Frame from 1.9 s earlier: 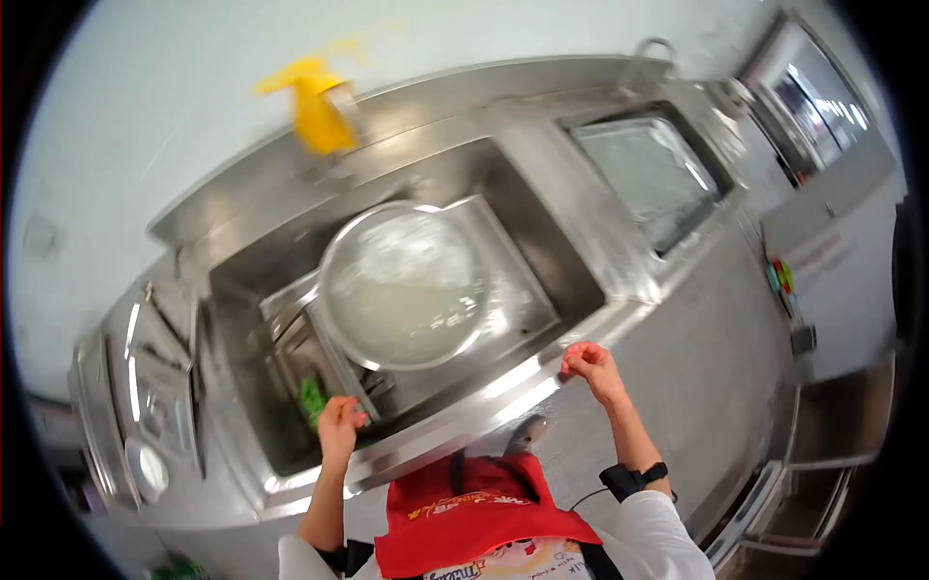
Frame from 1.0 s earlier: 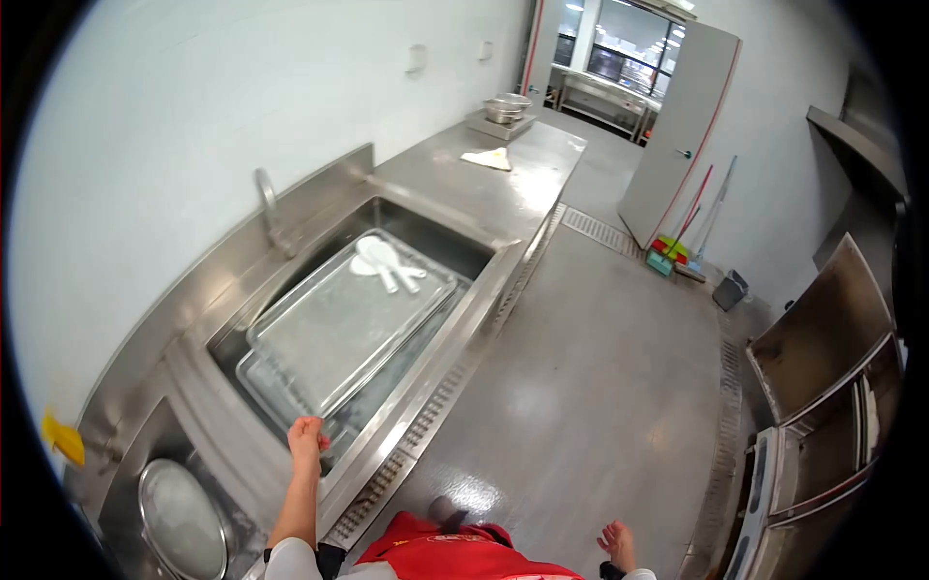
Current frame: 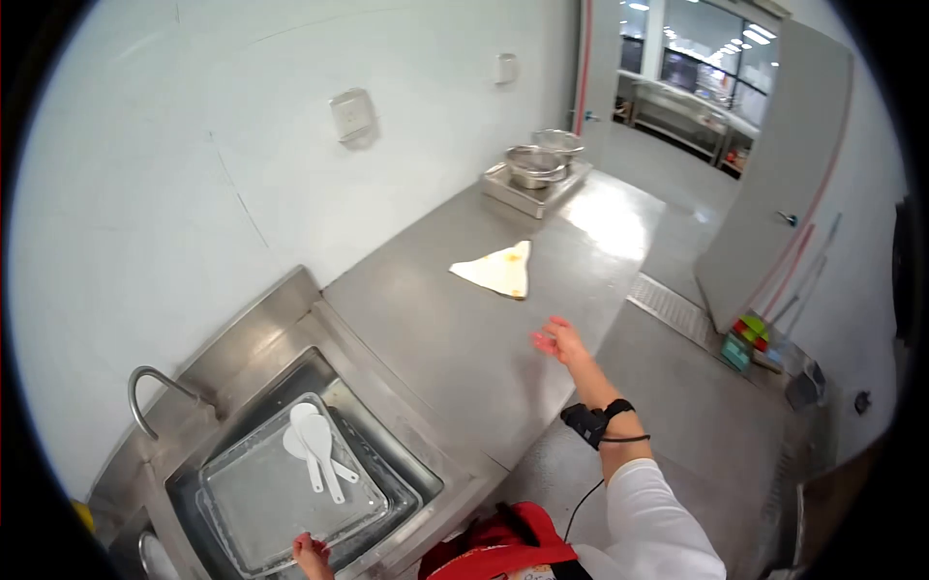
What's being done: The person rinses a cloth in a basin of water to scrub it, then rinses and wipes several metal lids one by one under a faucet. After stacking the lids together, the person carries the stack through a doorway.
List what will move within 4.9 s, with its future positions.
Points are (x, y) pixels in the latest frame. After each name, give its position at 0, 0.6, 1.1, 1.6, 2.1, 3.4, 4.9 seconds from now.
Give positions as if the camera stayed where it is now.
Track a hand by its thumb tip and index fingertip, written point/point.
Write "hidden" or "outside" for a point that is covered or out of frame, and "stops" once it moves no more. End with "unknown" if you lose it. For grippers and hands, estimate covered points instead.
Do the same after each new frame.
white cloth: (499, 270) (413, 335) outside hidden hidden hidden hidden
left hand: (304, 534)/(305, 536) outside outside unknown
right hand: (546, 321)/(551, 314) (422, 335)/(419, 335) outside/(333, 578) unknown

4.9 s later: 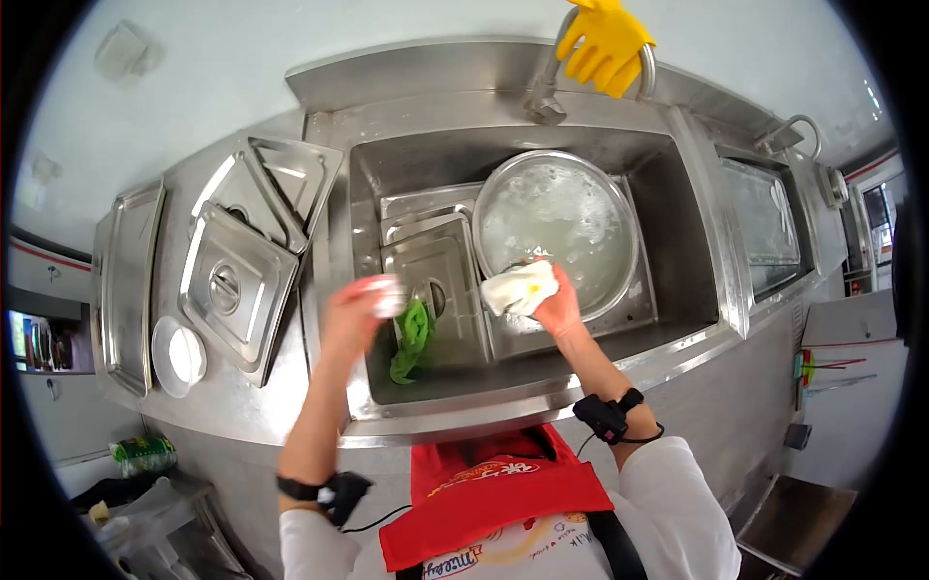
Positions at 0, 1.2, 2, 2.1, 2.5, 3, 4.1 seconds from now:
white cloth: (520, 289) (561, 284) (557, 275) (545, 280) (550, 274) (573, 276) (579, 267)
left hand: (380, 291)/(385, 276) (551, 270)/(552, 268) (541, 258)/(543, 263) (529, 265)/(538, 265) (532, 267)/(546, 260) (553, 264)/(555, 261) (567, 253)/(563, 245)
right hand: (556, 265)/(536, 260) (558, 256)/(556, 259) (567, 263)/(561, 257) (560, 286)/(559, 272) (555, 295)/(558, 291) (589, 257)/(586, 255) (594, 258)/(579, 254)

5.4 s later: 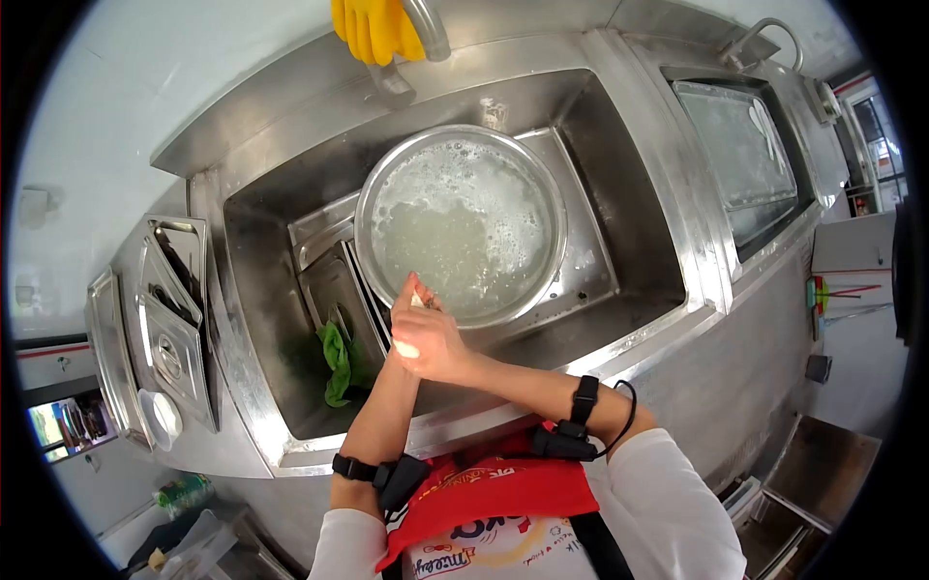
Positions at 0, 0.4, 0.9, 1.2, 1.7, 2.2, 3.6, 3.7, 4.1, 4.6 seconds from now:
white cloth: (411, 328) (447, 285) (402, 330) (402, 328) (402, 320) (478, 296) (436, 304) (431, 305) (458, 297) (450, 278)
left hand: (407, 280)/(420, 282) (410, 296)/(412, 288) (394, 282)/(409, 289) (398, 283)/(406, 297) (379, 313)/(374, 305) (461, 318)/(451, 295) (393, 269)/(419, 278) (378, 266)/(411, 272) (431, 329)/(426, 312) (401, 267)/(404, 257)
right hand: (395, 341)/(403, 331) (481, 244)/(474, 242) (398, 342)/(401, 327) (395, 333)/(399, 317) (422, 334)/(414, 330) (484, 290)/(471, 282) (455, 270)/(460, 255) (454, 291)/(458, 266) (482, 263)/(469, 261) (482, 266)/(483, 234)

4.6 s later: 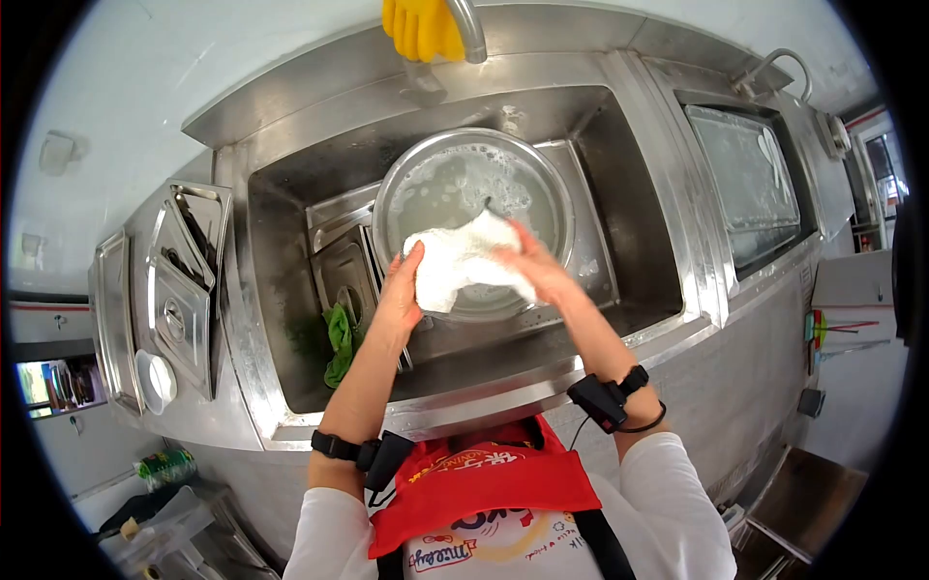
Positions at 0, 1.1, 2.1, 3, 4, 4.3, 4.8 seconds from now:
white cloth: (464, 261) (489, 258) (455, 283) (440, 305) (358, 344) (358, 331) (413, 334)
left hand: (421, 246)/(424, 239) (418, 263)/(449, 272) (429, 253)/(438, 252) (394, 262)/(413, 270) (163, 384)/(162, 383) (144, 366)/(146, 361) (400, 315)/(403, 295)
right hand: (495, 251)/(498, 225) (447, 295)/(445, 287) (461, 271)/(450, 263) (438, 281)/(430, 285) (366, 316)/(365, 306) (364, 312)/(365, 305) (417, 294)/(401, 296)

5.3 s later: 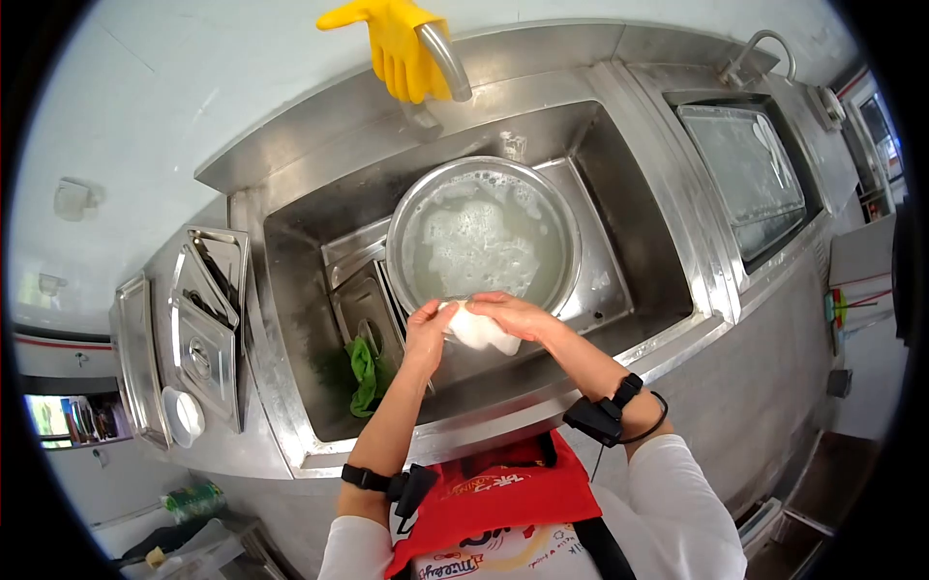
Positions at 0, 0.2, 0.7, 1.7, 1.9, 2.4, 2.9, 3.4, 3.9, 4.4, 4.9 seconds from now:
white cloth: (478, 328) (463, 320) (456, 309) (457, 332) (475, 319) (479, 314) (446, 330) (471, 316) (447, 320) (439, 302) (416, 325)
left hand: (451, 304)/(453, 299) (434, 301)/(437, 301) (430, 290)/(432, 291) (438, 304)/(451, 303) (435, 307)/(449, 304) (432, 313)/(446, 311) (419, 303)/(433, 304) (423, 307)/(434, 306) (446, 314)/(439, 312) (408, 291)/(426, 289) (422, 300)/(436, 295)
right hand: (474, 300)/(470, 301) (527, 263)/(527, 261) (451, 277)/(450, 278) (438, 307)/(437, 302) (432, 316)/(434, 316) (426, 316)/(429, 318) (458, 325)/(460, 322) (418, 331)/(416, 330) (438, 308)/(434, 294) (457, 292)/(457, 276) (414, 340)/(418, 317)

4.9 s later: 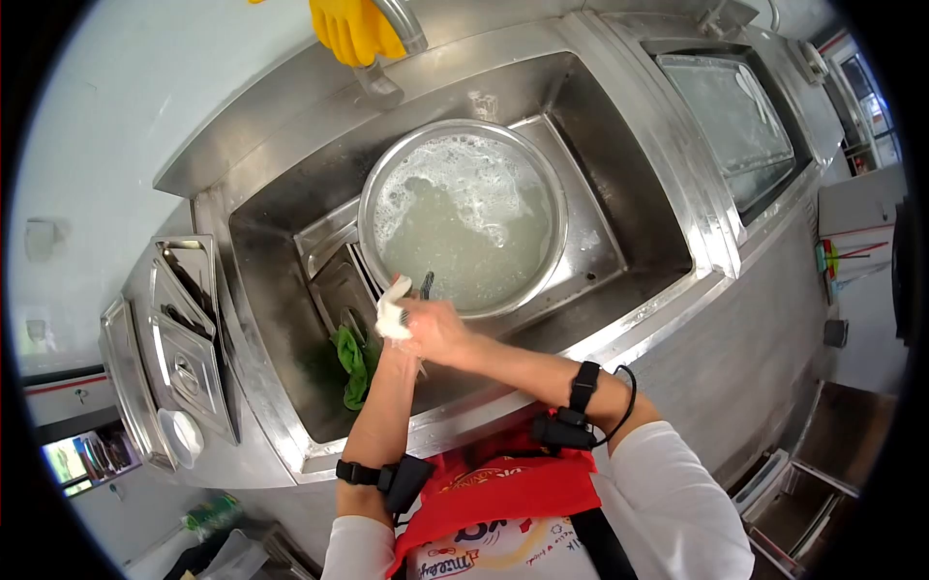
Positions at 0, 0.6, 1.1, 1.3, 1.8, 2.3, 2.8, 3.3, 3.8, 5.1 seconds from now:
white cloth: (395, 310) (432, 290) (395, 314) (418, 308) (417, 311) (435, 287) (390, 331) (425, 296) (444, 287) (416, 319)
left hand: (399, 281)/(414, 275) (416, 310)/(409, 300) (385, 280)/(399, 282) (403, 278)/(419, 267) (402, 277)/(423, 270) (394, 268)/(420, 261) (394, 282)/(413, 270) (413, 267)/(428, 269) (399, 269)/(432, 258) (418, 268)/(435, 259)
right hand: (394, 329)/(396, 302) (457, 279)/(453, 258) (387, 349)/(387, 338) (397, 292)/(407, 288) (402, 314)/(411, 307) (450, 241)/(432, 244) (383, 332)/(395, 320) (413, 271)/(418, 256) (432, 235)/(434, 233) (404, 311)/(416, 306)

